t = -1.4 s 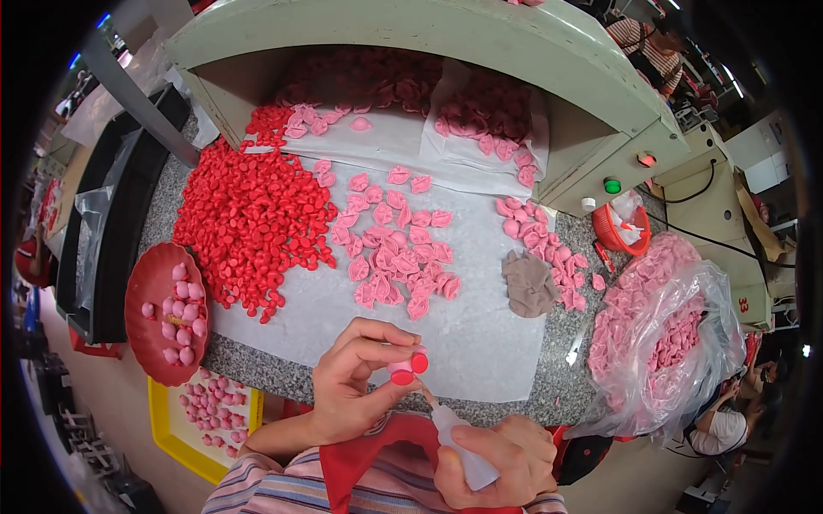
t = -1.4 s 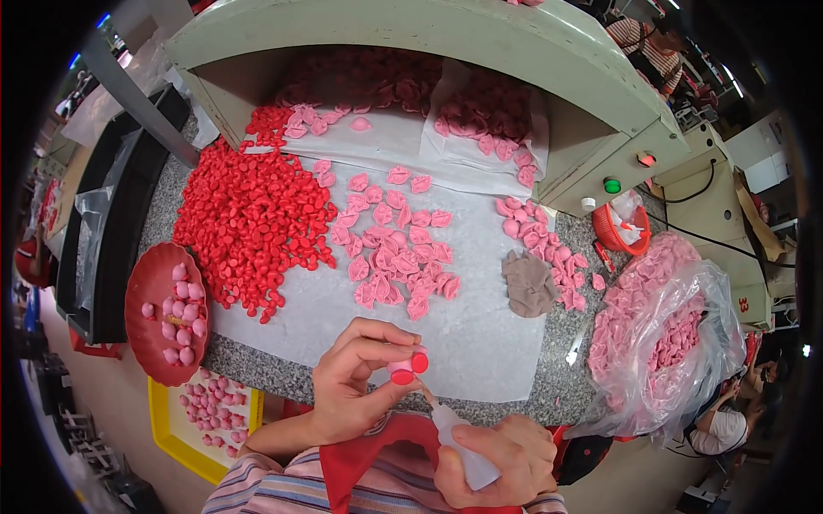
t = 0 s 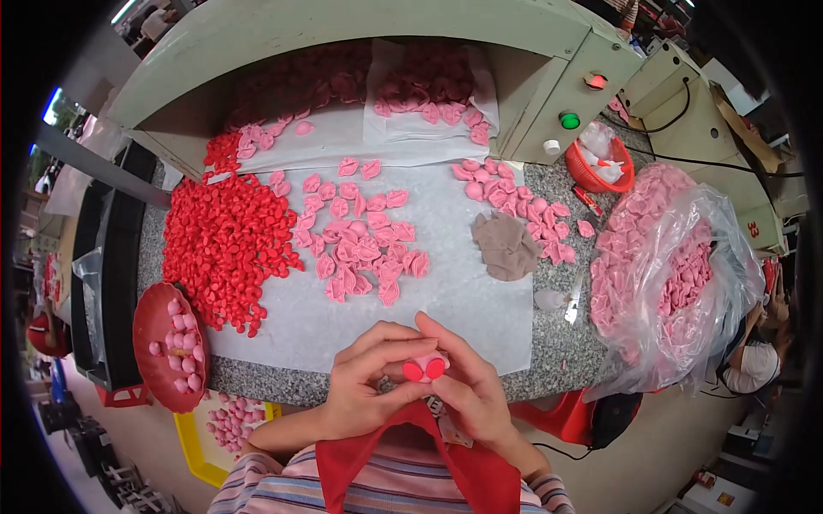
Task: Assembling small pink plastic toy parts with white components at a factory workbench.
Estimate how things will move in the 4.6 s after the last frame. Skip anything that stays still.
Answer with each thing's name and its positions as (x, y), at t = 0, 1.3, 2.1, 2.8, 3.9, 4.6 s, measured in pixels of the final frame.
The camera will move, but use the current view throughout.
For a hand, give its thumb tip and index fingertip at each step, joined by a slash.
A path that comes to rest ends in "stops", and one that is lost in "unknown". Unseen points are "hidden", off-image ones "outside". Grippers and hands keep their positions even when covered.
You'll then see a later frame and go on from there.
pink toy figure with red feet: (424, 368) (422, 349) (370, 357) (370, 363) (380, 349) (390, 344)
left hand: (426, 386)/(431, 344) (429, 361)/(426, 333) (354, 358)/(376, 328) (356, 362)/(369, 337) (368, 347)/(380, 327) (379, 342)/(391, 323)
right hand: (431, 380)/(423, 318) (426, 358)/(412, 317) (387, 352)/(380, 342) (379, 360)/(373, 345) (389, 348)/(386, 333) (399, 341)/(394, 328)

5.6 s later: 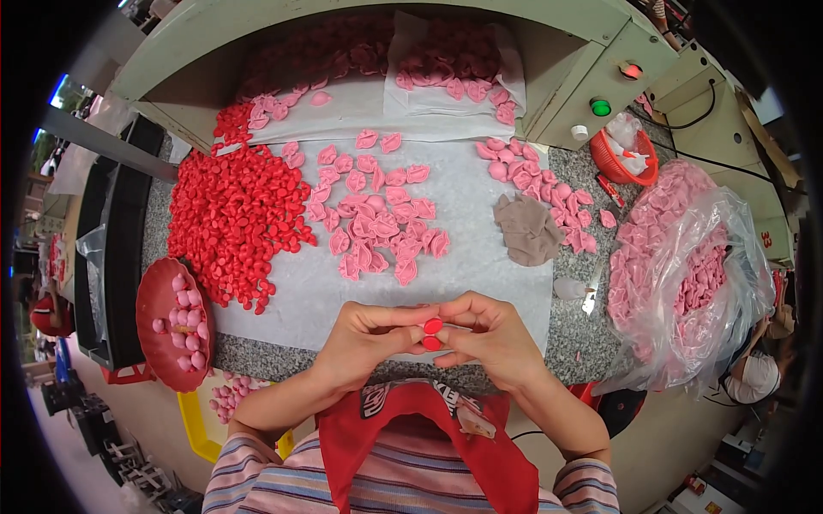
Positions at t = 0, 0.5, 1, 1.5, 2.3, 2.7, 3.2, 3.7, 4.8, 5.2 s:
pink toy figure with red feet: (432, 333) (429, 334) (424, 335) (416, 333) (405, 340) (410, 337) (406, 349) (392, 369) (369, 388) (357, 382)
right hand: (442, 329)/(434, 315) (438, 331)/(433, 315) (433, 331)/(428, 315) (426, 330)/(421, 313) (414, 336)/(411, 320) (420, 333)/(416, 317) (421, 348)/(416, 328) (402, 370)/(387, 325) (380, 388)/(359, 346) (359, 401)/(358, 341)

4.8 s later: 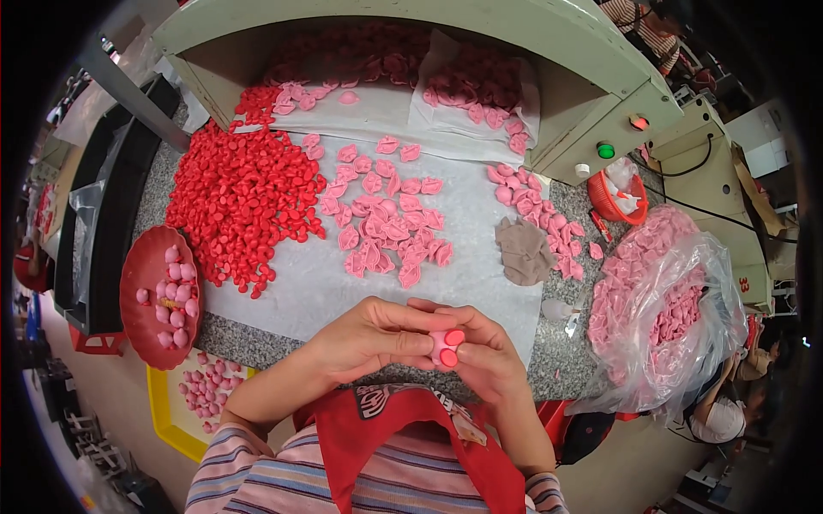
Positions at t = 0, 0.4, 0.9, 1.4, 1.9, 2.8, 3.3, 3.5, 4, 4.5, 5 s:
pink toy figure with red feet: (445, 347) (437, 340) (444, 334) (447, 327) (444, 326) (454, 321) (451, 329) (414, 328) (360, 340) (348, 338) (348, 327)
left hand: (427, 337)/(451, 319) (420, 352)/(435, 316) (443, 355)/(453, 309) (443, 341)/(453, 304) (442, 332)/(447, 308) (453, 329)/(454, 303) (448, 337)/(454, 315) (410, 341)/(431, 305) (346, 342)/(370, 309) (334, 339)/(354, 312) (335, 328)/(353, 302)
right hand: (456, 347)/(437, 309) (435, 359)/(441, 303) (451, 343)/(451, 284) (451, 335)/(449, 274) (445, 331)/(439, 284) (454, 323)/(450, 281) (446, 335)/(447, 293) (438, 341)/(430, 293) (371, 340)/(364, 308) (356, 339)/(348, 313) (358, 331)/(348, 305)

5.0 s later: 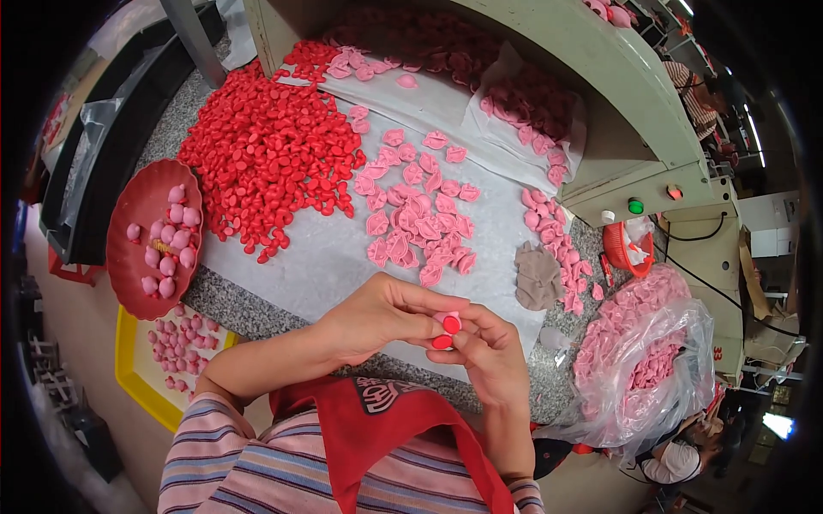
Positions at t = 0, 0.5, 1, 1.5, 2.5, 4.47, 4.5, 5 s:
pink toy figure with red feet: (446, 329) (454, 323) (461, 332) (542, 332) (538, 343) (534, 340) (536, 343) (547, 371)
thin metal blade: (562, 355) (562, 355) (562, 355) (562, 355) (562, 355) (562, 355) (563, 354) (578, 351)
left hand: (438, 329)/(460, 303) (449, 321)/(471, 299) (459, 328)/(476, 311) (543, 330)/(554, 313) (527, 340)/(546, 316) (537, 346)/(545, 323) (538, 348)/(547, 326) (545, 370)/(558, 353)
right hand: (452, 334)/(447, 304) (460, 328)/(454, 303) (468, 334)/(462, 312) (552, 346)/(548, 318) (629, 295)/(635, 289) (591, 356)/(598, 349) (610, 360)/(615, 355) (601, 355)/(611, 360)

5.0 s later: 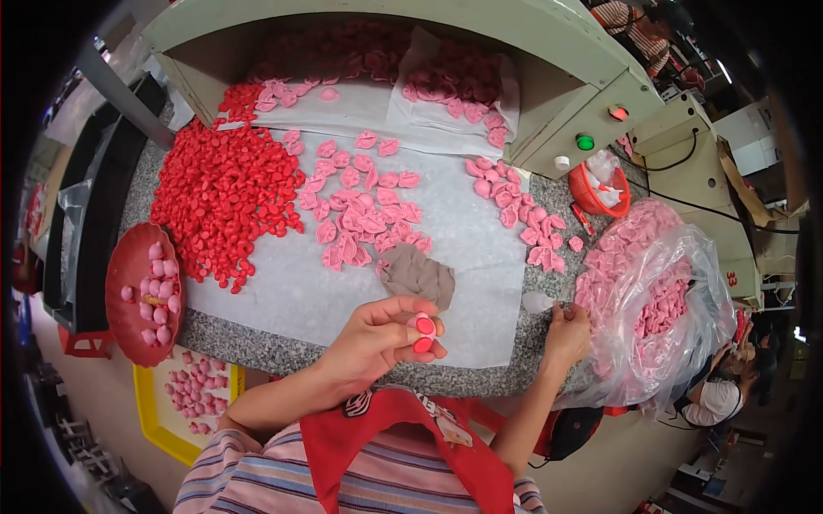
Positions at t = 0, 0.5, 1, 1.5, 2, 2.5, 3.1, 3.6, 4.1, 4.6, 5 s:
pink toy figure with red feet: (422, 332) (403, 306) (411, 296) (407, 325) (410, 343) (420, 340) (412, 330) outside outside stops
grey-brown cloth: (417, 276) (417, 276) (427, 260) (428, 292) (431, 314) (476, 360) (464, 330) (472, 199) (446, 181) (593, 202) (586, 229)
thin metal blade: (567, 310) (561, 330) (452, 296) (439, 309) (440, 327) hidden hidden (501, 213) (441, 210) hidden hidden
left hand: (417, 331)/(434, 310) (423, 297)/(431, 281) (429, 272)/(434, 260) (416, 285)/(428, 271) (416, 312)/(433, 297) (428, 315)/(445, 299) (421, 308)/(436, 294) unknown
right hand: (559, 307)/(573, 309) (561, 336)/(564, 332) (471, 295)/(470, 290) (468, 301)/(462, 292) (475, 331)/(463, 314) (504, 343)/(502, 341) (488, 343)/(483, 339) (534, 280)/(543, 248) (452, 369)/(488, 316) (615, 184)/(617, 187) (626, 289)/(632, 274)

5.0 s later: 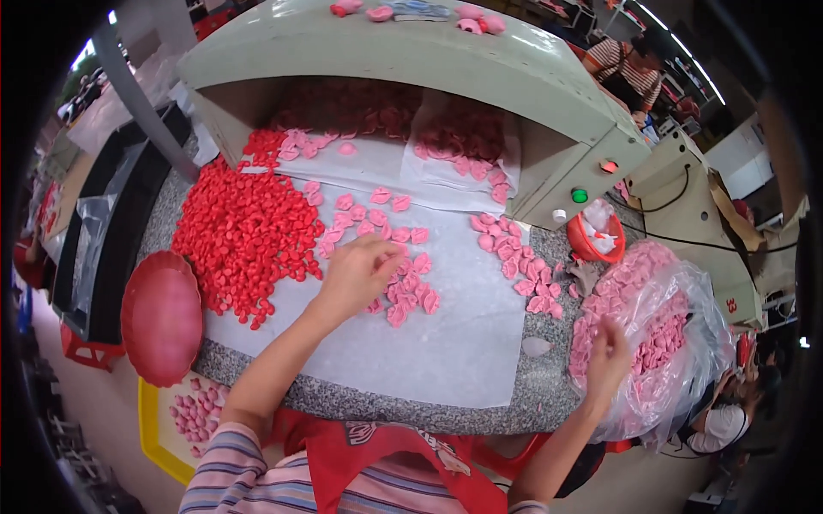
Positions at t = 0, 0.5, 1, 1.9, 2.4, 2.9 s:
small translucent glue bottle: (536, 346) (536, 345) (509, 329) (518, 342) stops
pink plastic half shell: hidden (439, 273) (387, 323) (312, 219) hidden hidden
handful of small red plastic parts: (264, 146) (264, 146) (264, 146) (264, 146) (251, 150) (314, 180)
left hand: (396, 262)/(398, 251) (454, 278)/(454, 271) (382, 333)/(392, 306) (310, 222)/(318, 206) (230, 121)/(221, 118) (244, 183)/(242, 182)
right hand: (599, 329)/(604, 316) (526, 344)/(543, 333) (485, 332)/(495, 323) (334, 324)/(337, 303) (311, 263)/(312, 246) (334, 267)/(336, 259)

